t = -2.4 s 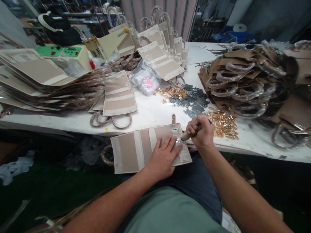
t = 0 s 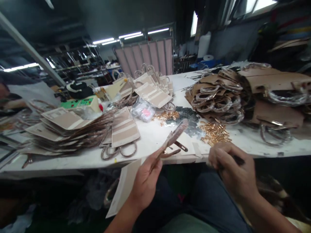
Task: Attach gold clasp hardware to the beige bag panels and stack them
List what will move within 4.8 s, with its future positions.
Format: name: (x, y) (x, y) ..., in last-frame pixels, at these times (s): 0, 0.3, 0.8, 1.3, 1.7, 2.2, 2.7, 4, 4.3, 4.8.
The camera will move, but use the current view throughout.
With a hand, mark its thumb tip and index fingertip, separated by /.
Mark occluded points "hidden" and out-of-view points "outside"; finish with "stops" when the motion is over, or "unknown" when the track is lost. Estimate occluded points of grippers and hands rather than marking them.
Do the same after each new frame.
beige and brown bag panel with handles: (148, 165) (153, 170) (172, 161) (175, 163) (175, 160) (174, 157) (164, 155) (194, 177) (195, 169) (197, 163)
dark-handled metal hand tool: (226, 162) (188, 143) hidden hidden hidden hidden (190, 161) (186, 146) (182, 141) (183, 139)
left hand: (162, 162)/(163, 149) (128, 159)/(132, 144) (155, 147)/(154, 140) (154, 144)/(162, 144) (155, 142)/(162, 141) (154, 143)/(163, 141) (144, 142)/(151, 135) (169, 177)/(173, 166) (171, 165)/(172, 166) (172, 157)/(171, 161)
right hand: (214, 148)/(217, 161) (174, 144)/(175, 129) (190, 132)/(194, 145) (187, 140)/(189, 147) (188, 138)/(188, 144) (187, 138)/(189, 146) (177, 157)/(179, 147) (183, 154)/(176, 151) (178, 148)/(174, 146) (184, 128)/(186, 135)

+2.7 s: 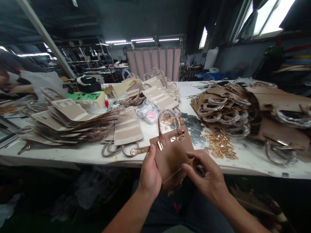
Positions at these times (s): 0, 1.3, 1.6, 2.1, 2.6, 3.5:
beige and brown bag panel with handles: (173, 159) (198, 186) (199, 177) (201, 172) (202, 168) (200, 170)
dark-handled metal hand tool: (199, 169) (191, 153) (187, 148) (192, 146) (181, 153) (170, 151)
left hand: (154, 143)/(160, 137) (173, 183)/(176, 172) (174, 171)/(174, 172) (176, 163)/(174, 166) (176, 162)/(173, 167) (176, 165)/(175, 172)
right hand: (186, 162)/(188, 153) (188, 161)/(180, 157) (183, 154)/(178, 152) (194, 135)/(195, 142) (178, 147)/(181, 156) (162, 151)/(170, 159)

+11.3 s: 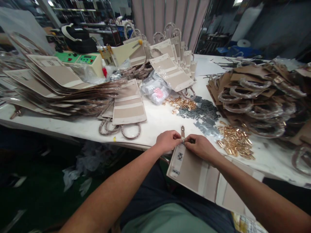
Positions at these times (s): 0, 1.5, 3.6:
beige and brown bag panel with handles: (214, 181) (214, 173) (204, 170)
dark-handled metal hand tool: (192, 141) (204, 139) (186, 130)
right hand: (186, 143)/(186, 144) (213, 123)/(213, 136) (180, 124)/(186, 135)

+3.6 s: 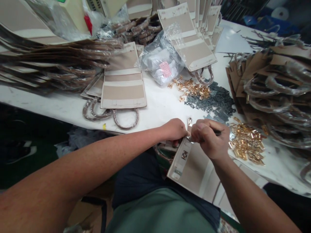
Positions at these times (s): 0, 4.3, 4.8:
beige bag panel with wrapped handles: (123, 77) (119, 82) hidden
beige bag panel with wrapped handles: (96, 87) (87, 84) hidden
left hand: (189, 135)/(184, 141) (96, 96)/(88, 92) unknown

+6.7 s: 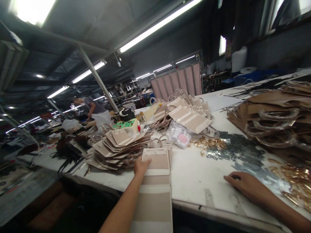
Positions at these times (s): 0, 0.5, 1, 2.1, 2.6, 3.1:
dark-handled metal hand tool: (237, 178) (254, 210) outside hidden hidden (257, 214)
beige bag panel with wrapped handles: hidden (173, 222) outside outside outside outside
right hand: (224, 176)/(227, 183) (223, 185)/(214, 178) outside unknown

